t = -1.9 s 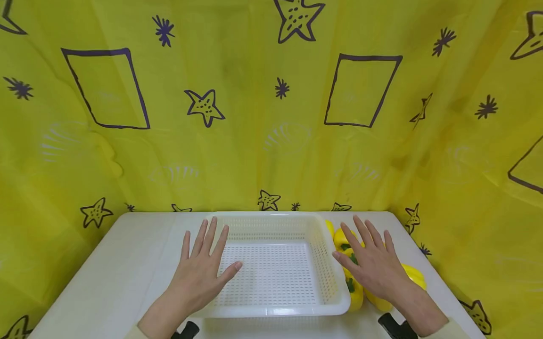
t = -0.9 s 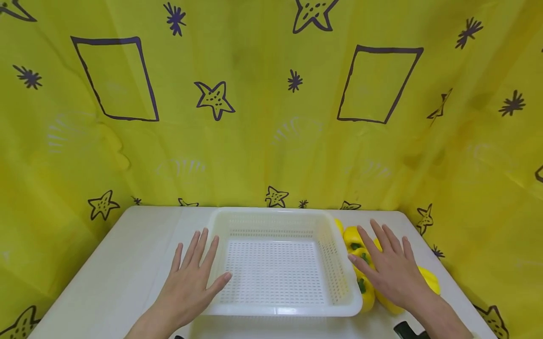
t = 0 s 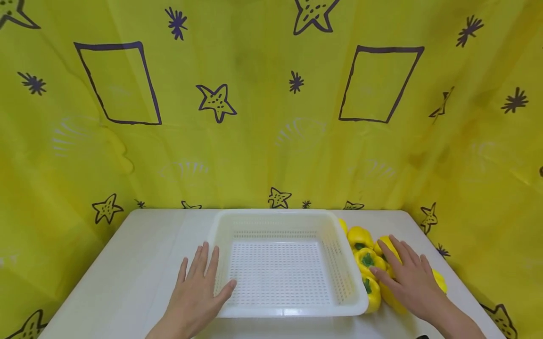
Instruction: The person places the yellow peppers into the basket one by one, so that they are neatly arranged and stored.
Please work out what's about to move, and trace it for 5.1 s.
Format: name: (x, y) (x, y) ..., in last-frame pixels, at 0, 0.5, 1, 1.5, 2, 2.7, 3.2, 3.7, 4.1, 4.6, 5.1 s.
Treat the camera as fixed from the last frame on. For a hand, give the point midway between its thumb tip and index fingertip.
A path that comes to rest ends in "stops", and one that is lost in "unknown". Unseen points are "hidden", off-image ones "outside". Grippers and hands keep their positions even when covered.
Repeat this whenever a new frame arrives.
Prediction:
yellow bell pepper: (367, 262) (367, 262) (365, 260) (364, 260) (364, 260) (366, 249) (362, 241) (355, 238) (340, 236) (320, 242) (303, 248)
right hand: (380, 256) (366, 260) (362, 264) (357, 262) (356, 262) (367, 246) (366, 235) (355, 230) (341, 233) (322, 239) (305, 246)

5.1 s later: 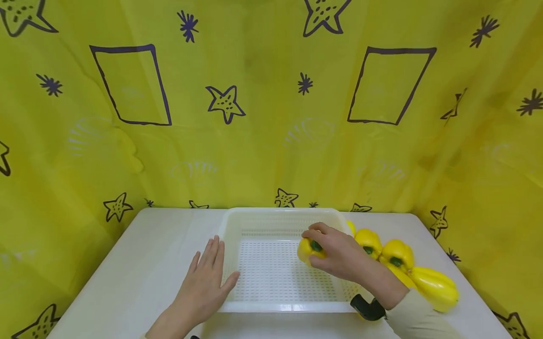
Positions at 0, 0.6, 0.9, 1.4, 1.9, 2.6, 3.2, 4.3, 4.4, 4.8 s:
yellow bell pepper: (311, 250) (286, 252) (275, 253) (262, 254) (251, 258) (246, 266) stops
right hand: (312, 248) (288, 249) (276, 252) (262, 254) (251, 258) (243, 263) (240, 267) (276, 256) (281, 255) (307, 248)

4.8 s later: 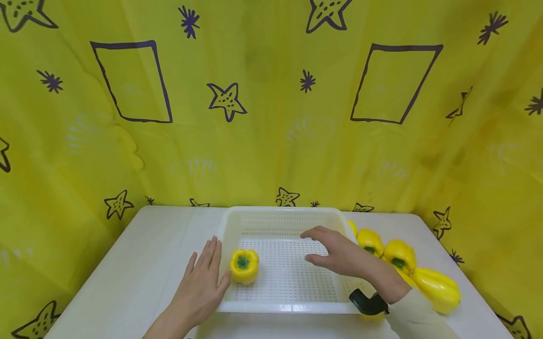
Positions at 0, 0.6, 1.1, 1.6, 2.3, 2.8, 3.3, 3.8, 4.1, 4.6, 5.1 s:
yellow bell pepper: (406, 280) (406, 280) (406, 280) (406, 280) (391, 287) (388, 278) (394, 284) (393, 286) (393, 286) (390, 281) (389, 268)
right hand: (307, 249) (341, 248) (363, 257) (388, 277) (385, 288) (395, 284) (394, 283) (393, 287) (393, 287) (393, 282) (395, 273)

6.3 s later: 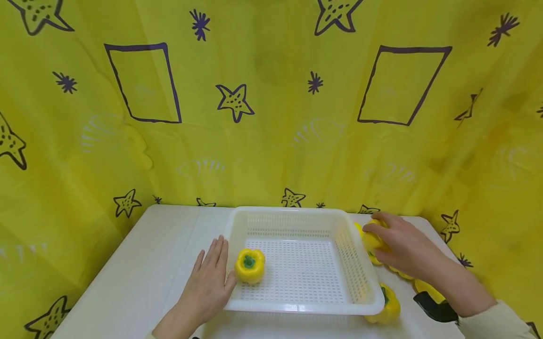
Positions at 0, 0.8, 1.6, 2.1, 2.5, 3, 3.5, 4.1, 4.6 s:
yellow bell pepper: (372, 237) (336, 229) (305, 231) (289, 231) (278, 230) (263, 231) (253, 235) (248, 239) (252, 237)
right hand: (374, 242) (336, 234) (305, 235) (289, 234) (278, 233) (262, 233) (252, 238) (246, 240) (264, 229)

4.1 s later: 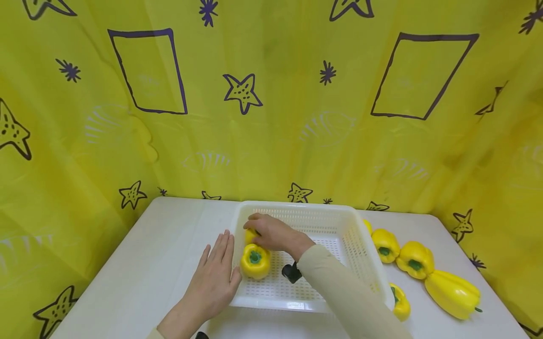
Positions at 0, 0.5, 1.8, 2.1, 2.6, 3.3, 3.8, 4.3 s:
long yellow bell pepper: (453, 294) (453, 294) (453, 294) (453, 294) (453, 294) (453, 294) (453, 294) (460, 304)
right hand: (252, 236) (270, 226) (345, 233) (361, 237) (386, 248) (426, 268) (448, 280) (458, 292)

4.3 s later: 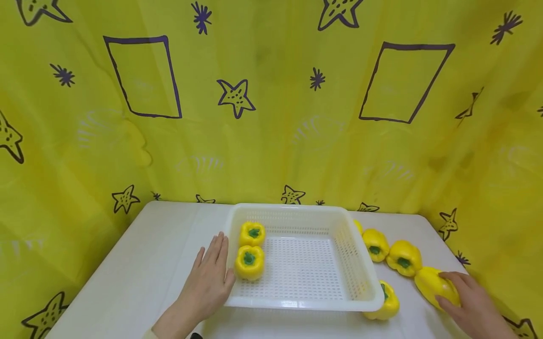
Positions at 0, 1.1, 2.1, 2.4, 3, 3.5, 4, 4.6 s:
long yellow bell pepper: (437, 288) (440, 283) (441, 274) (435, 276) (424, 288) (422, 286) (418, 286) (419, 282)
right hand: (444, 288) (451, 288) (451, 275) (443, 273) (424, 279) stops

